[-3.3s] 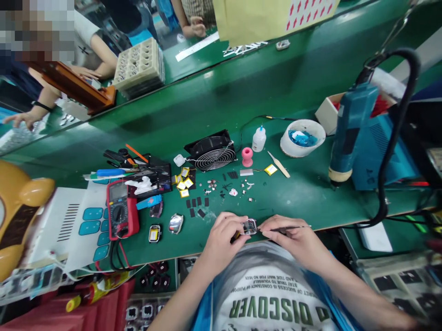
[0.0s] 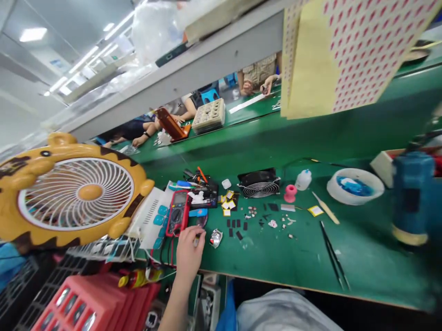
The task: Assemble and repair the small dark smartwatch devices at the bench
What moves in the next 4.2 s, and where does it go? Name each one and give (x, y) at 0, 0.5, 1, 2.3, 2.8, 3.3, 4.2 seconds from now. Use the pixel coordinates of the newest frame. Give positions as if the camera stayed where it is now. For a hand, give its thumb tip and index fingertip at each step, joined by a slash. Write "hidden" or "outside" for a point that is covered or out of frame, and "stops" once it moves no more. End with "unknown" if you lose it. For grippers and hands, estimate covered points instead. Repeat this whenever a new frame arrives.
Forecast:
silver smartwatch with dark screen: (216, 238) (216, 238) (217, 238) (293, 271) (294, 273) (286, 261) (294, 279)
left hand: (201, 232)/(206, 233) (210, 235)/(209, 230) (213, 241)/(218, 230) (293, 282)/(295, 251) (293, 284)/(292, 252) (279, 271)/(287, 248) (305, 302)/(297, 269)

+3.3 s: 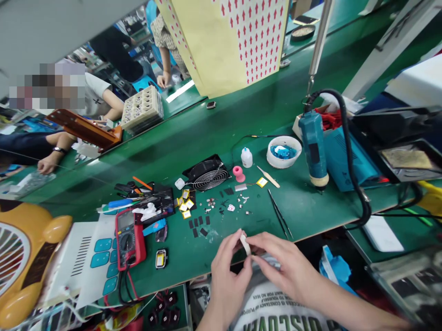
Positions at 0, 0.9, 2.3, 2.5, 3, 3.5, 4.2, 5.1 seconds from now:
silver smartwatch with dark screen: (245, 245) (252, 261) (244, 246) (243, 246) (232, 252) (245, 245) stops
black tweezers: (279, 214) (279, 214) (279, 214) (277, 208) (278, 208) (289, 215) (279, 269) (279, 266)
left hand: (244, 254)/(244, 231) (262, 277)/(254, 248) (244, 240)/(244, 239) (243, 237)/(242, 239) (237, 238)/(239, 250) (244, 248)/(243, 233) (242, 253)/(246, 249) (242, 252)/(246, 248)
right hand: (252, 258)/(237, 245) (258, 265)/(245, 259) (269, 222)/(269, 233) (272, 213)/(276, 221) (277, 211)/(281, 222) (272, 219)/(276, 223) (255, 258)/(245, 259) (261, 258)/(244, 263)

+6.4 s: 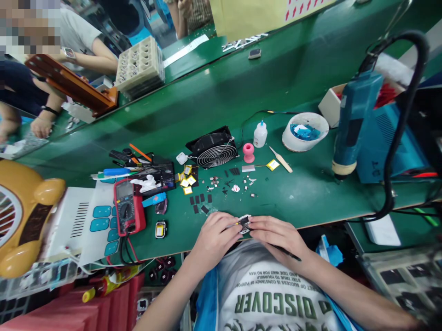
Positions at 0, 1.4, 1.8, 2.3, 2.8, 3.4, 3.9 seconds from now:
silver smartwatch with dark screen: (244, 223) (246, 224) (248, 226) (246, 215) (249, 221) (254, 222) (255, 223)
black tweezers: (279, 247) (278, 227) (278, 225) (278, 240) (279, 225) (297, 230) (291, 236)
left hand: (240, 229)/(244, 229) (227, 229)/(243, 230) (239, 214)/(240, 215) (236, 219)/(241, 218) (239, 214)/(245, 215) (249, 225)/(254, 225) (252, 227)/(256, 227)
right hand: (258, 240)/(245, 241) (258, 222)/(252, 230) (256, 221)/(252, 226) (256, 229)/(244, 230) (255, 221)/(251, 225) (267, 224)/(263, 231) (266, 228)/(256, 234)

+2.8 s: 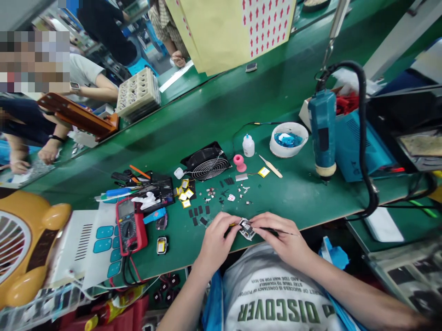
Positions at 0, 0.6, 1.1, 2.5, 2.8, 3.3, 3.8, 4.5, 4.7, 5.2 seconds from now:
black tweezers: (274, 231) (291, 234) (286, 241) (279, 222) (271, 211) (282, 227) (282, 235) (290, 250) (294, 260) (288, 238)
left hand: (237, 223)/(243, 224) (248, 234)/(253, 233) (251, 235)/(254, 235) (250, 236)/(250, 240) (250, 236)/(247, 243) stops
right hand: (251, 228)/(246, 233) (263, 231)/(259, 238) (263, 235)/(253, 242) (255, 228)/(256, 234) (249, 224)/(256, 227) (258, 228)/(255, 232) (261, 234)/(257, 243) (266, 244)/(251, 246) (268, 248)/(251, 247) (263, 236)/(258, 241)

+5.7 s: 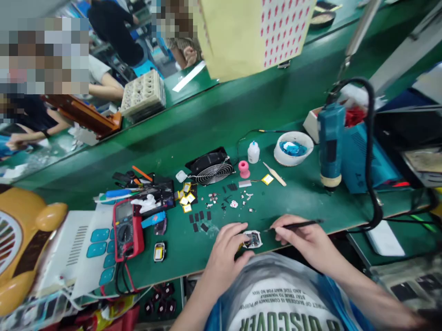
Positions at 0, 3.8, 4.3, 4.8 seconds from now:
black smartwatch with yellow battery: (160, 252) (226, 244) (240, 258) (254, 269)
black tweezers: (296, 225) (278, 220) stops
left hand: (244, 246)/(248, 243) (217, 245)/(221, 230) unknown

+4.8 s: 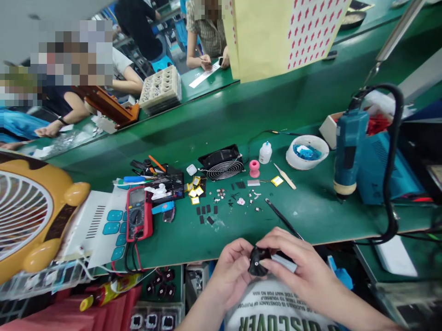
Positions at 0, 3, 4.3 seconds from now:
black tweezers: (284, 220) (391, 121) outside
yellow sheet of red arrow stickers: (285, 33) (281, 6) (271, 11)
left hand: (252, 255)/(252, 258) outside outside
right hand: (259, 254)/(254, 255) (320, 108)/(306, 125) outside

